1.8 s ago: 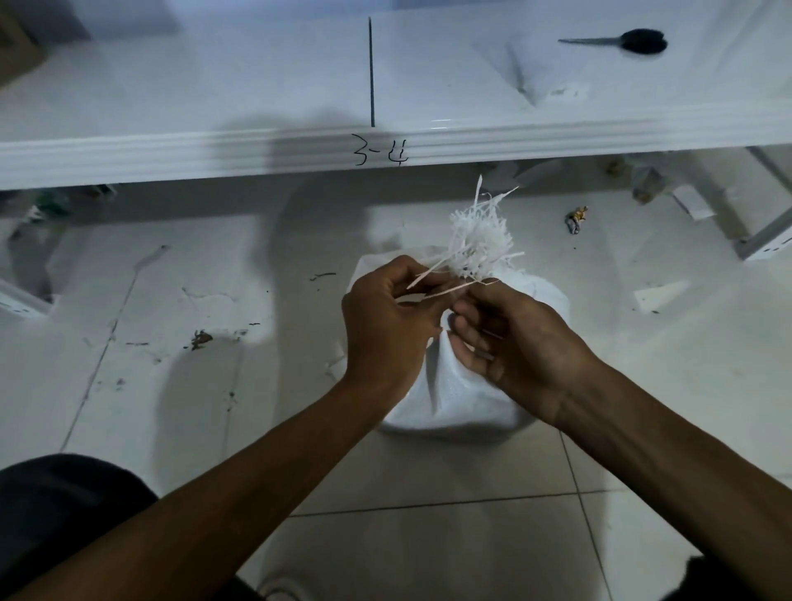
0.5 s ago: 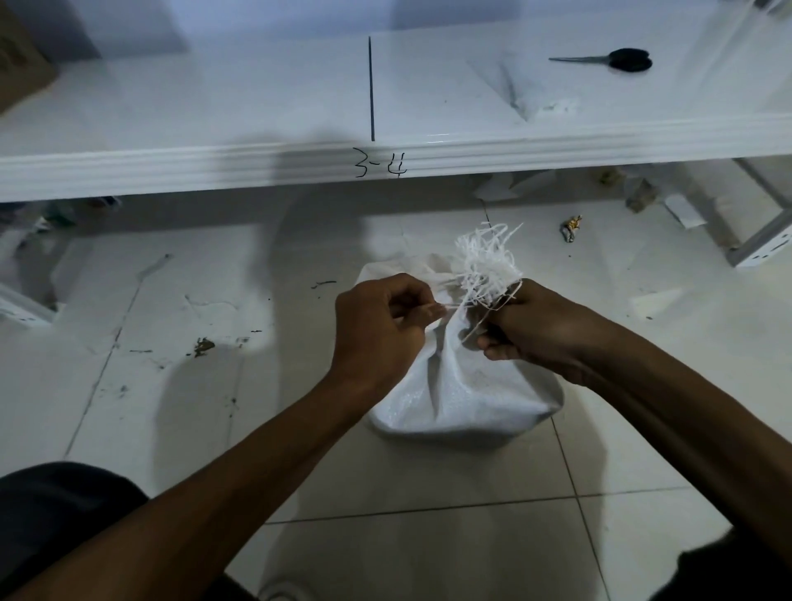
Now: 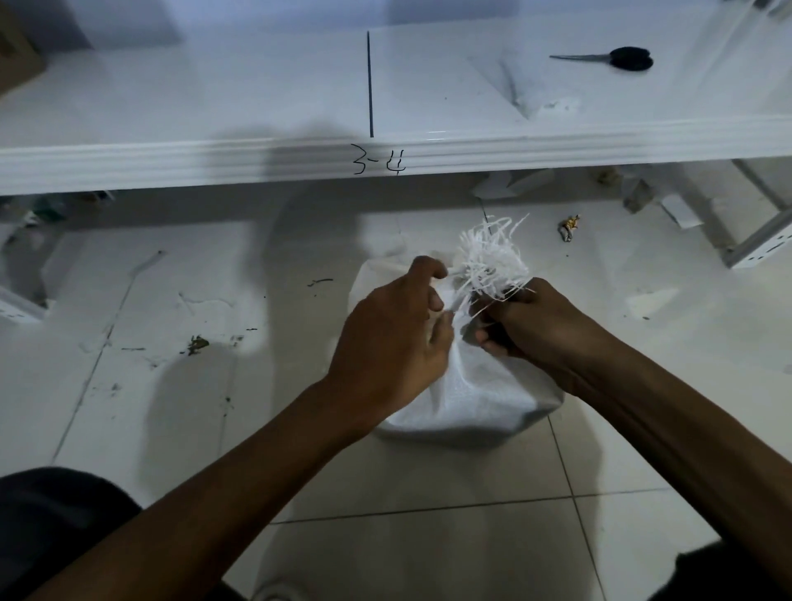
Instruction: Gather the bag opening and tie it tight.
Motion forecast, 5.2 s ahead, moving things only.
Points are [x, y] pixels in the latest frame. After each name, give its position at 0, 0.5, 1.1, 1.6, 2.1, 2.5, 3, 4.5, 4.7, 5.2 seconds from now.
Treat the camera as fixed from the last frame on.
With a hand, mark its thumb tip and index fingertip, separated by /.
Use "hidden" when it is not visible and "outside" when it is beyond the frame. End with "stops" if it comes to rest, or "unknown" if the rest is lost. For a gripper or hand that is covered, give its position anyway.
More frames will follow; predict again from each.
white woven sack: [463, 359] [465, 362] [470, 359] [465, 363] [468, 364] [462, 362] [463, 356] [452, 350] stops
white zip tie: [475, 312] [472, 303] [494, 288] [495, 281] [479, 283] [509, 285] [533, 296] [510, 299] [515, 286] [492, 285]
left hand: [454, 311]/[449, 291] [436, 313]/[450, 313] [441, 309]/[449, 307] [447, 289]/[442, 297] [444, 300]/[453, 307] [474, 303]/[465, 285] [545, 275]/[521, 250] [485, 187]/[496, 170] [386, 148]/[382, 143] [501, 189]/[454, 71]
right hand: [481, 308]/[462, 312] [478, 299]/[455, 309] [492, 286]/[480, 306] [488, 284]/[472, 298] [486, 266]/[469, 285] [492, 279]/[482, 291] [530, 304]/[516, 295] [539, 296]/[538, 308] [550, 288]/[549, 305] [491, 301]/[507, 308]

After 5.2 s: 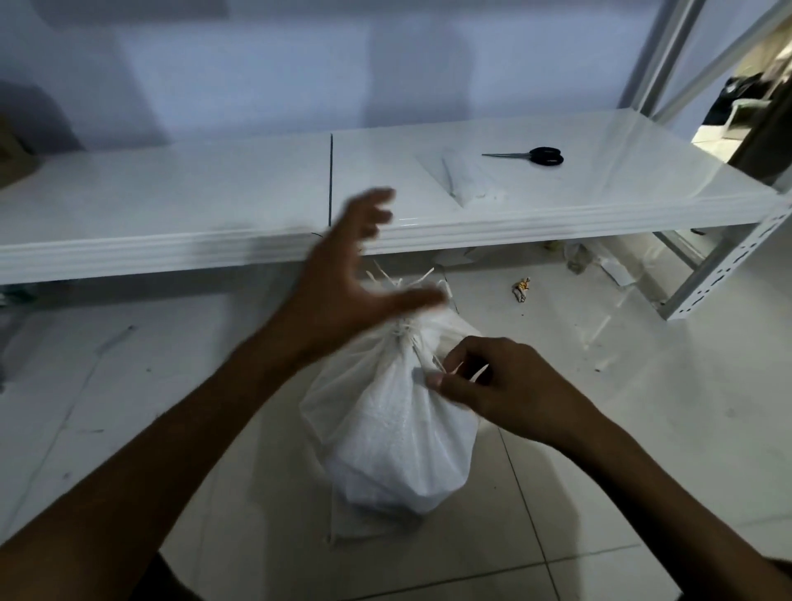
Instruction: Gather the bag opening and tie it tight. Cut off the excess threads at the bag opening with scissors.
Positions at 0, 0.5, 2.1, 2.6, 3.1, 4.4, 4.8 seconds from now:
white woven sack: [394, 415] [392, 422] hidden hidden [422, 313] [383, 375] [332, 335]
black-handled scissors: [528, 155] [528, 155] [528, 155] [528, 157] [527, 160] [527, 196] [471, 249]
white zip tie: [431, 356] [434, 345] hidden hidden hidden hidden [422, 223]
left hand: [423, 279]/[382, 189] [438, 300]/[412, 328] unknown
right hand: [429, 371]/[447, 376] [445, 351]/[437, 375] [530, 178]/[542, 160] unknown

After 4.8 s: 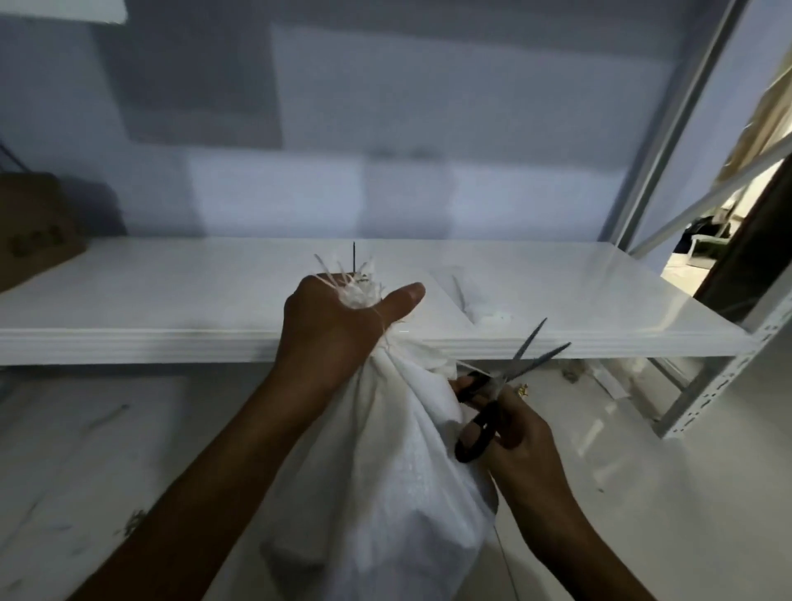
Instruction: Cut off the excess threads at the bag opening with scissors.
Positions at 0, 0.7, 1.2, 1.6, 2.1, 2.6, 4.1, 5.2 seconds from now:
white woven sack: [386, 471] [368, 471] [371, 498] [371, 498] [366, 494] [360, 504] [353, 513] [362, 519]
black-handled scissors: [497, 384] [439, 427] [451, 426] [442, 430] [441, 436] [430, 443] [424, 451] [430, 457]
white zip tie: [460, 364] [413, 314] [454, 346] [458, 349] [456, 341] [457, 351] hidden hidden
left hand: [419, 289]/[361, 328] [376, 226]/[344, 297] [422, 249]/[370, 314] [422, 253]/[367, 317] [416, 248]/[361, 307] [420, 251]/[365, 311] [420, 261]/[360, 321] [428, 267]/[368, 325]
right hand: [444, 426]/[449, 396] [400, 455]/[428, 499] [409, 445]/[448, 510] [407, 456]/[446, 521] [394, 455]/[440, 525] [398, 480]/[431, 533] [357, 476]/[419, 544] [381, 494]/[432, 547]

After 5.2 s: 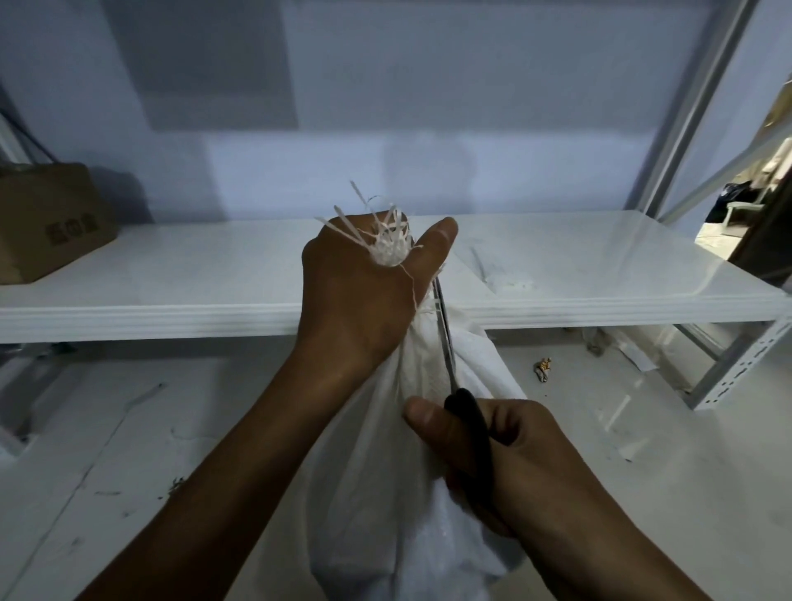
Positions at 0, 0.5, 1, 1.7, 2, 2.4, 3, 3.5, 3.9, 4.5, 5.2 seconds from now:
black-handled scissors: [455, 390] [464, 370] [466, 386] [463, 377] [464, 386] [463, 394] [465, 396] [465, 396] [465, 387] [481, 391] [555, 351]
left hand: [447, 215]/[389, 274] [443, 217]/[384, 274] [446, 215]/[388, 270] [445, 221]/[383, 275] [445, 218]/[388, 273] [443, 221]/[392, 275] [434, 218]/[382, 273] [429, 210]/[377, 270] [428, 210]/[374, 269] [438, 215]/[382, 274] [400, 208]/[362, 266]
right hand: [408, 426]/[459, 482] [437, 406]/[455, 479] [415, 418]/[470, 482] [427, 403]/[463, 479] [406, 421]/[478, 488] [391, 449]/[479, 492] [411, 424]/[469, 487] [415, 436]/[470, 481] [405, 431]/[462, 490] [438, 432]/[547, 464] [517, 410]/[541, 412]

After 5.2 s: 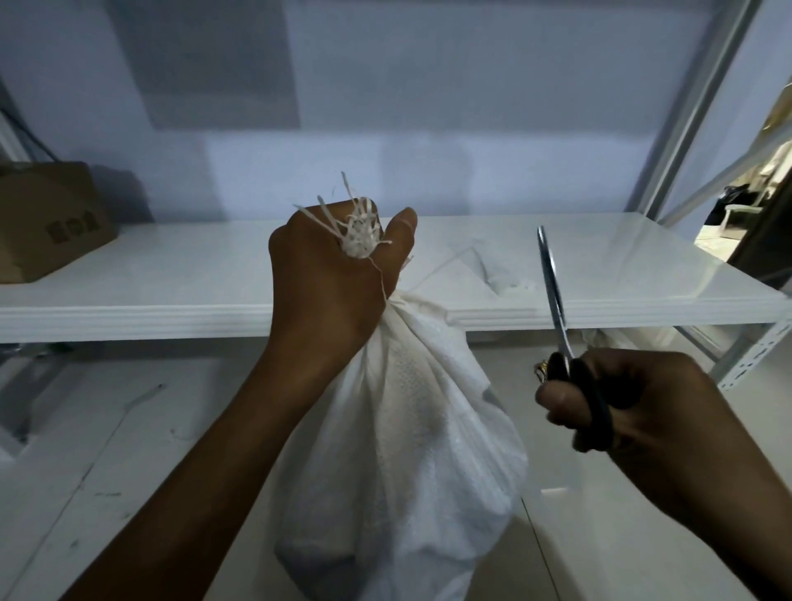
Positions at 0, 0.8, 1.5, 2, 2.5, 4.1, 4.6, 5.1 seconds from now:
white woven sack: [396, 446] [376, 487] [381, 473] [388, 476] [354, 448] hidden hidden hidden
black-handled scissors: [567, 353] [464, 338] [450, 273] [473, 287] hidden hidden hidden hidden
left hand: [410, 210]/[373, 268] [459, 238]/[466, 282] [435, 207]/[442, 232] [449, 207]/[453, 206] [384, 169]/[370, 178] unknown
right hand: [532, 412]/[551, 414] [442, 410]/[449, 410] [458, 355]/[482, 320] [459, 330]/[471, 324] unknown

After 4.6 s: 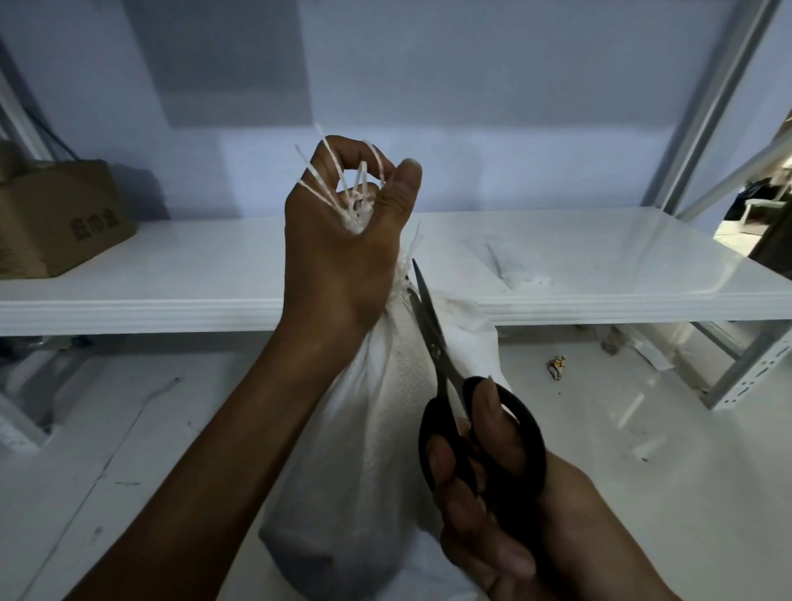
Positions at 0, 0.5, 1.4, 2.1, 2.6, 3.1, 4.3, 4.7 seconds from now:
white woven sack: hidden hidden hidden [383, 438] [401, 463] [426, 492] [385, 440] [365, 458]
black-handled scissors: hidden hidden hidden [495, 357] [560, 302] [556, 308] [461, 399] [441, 415]

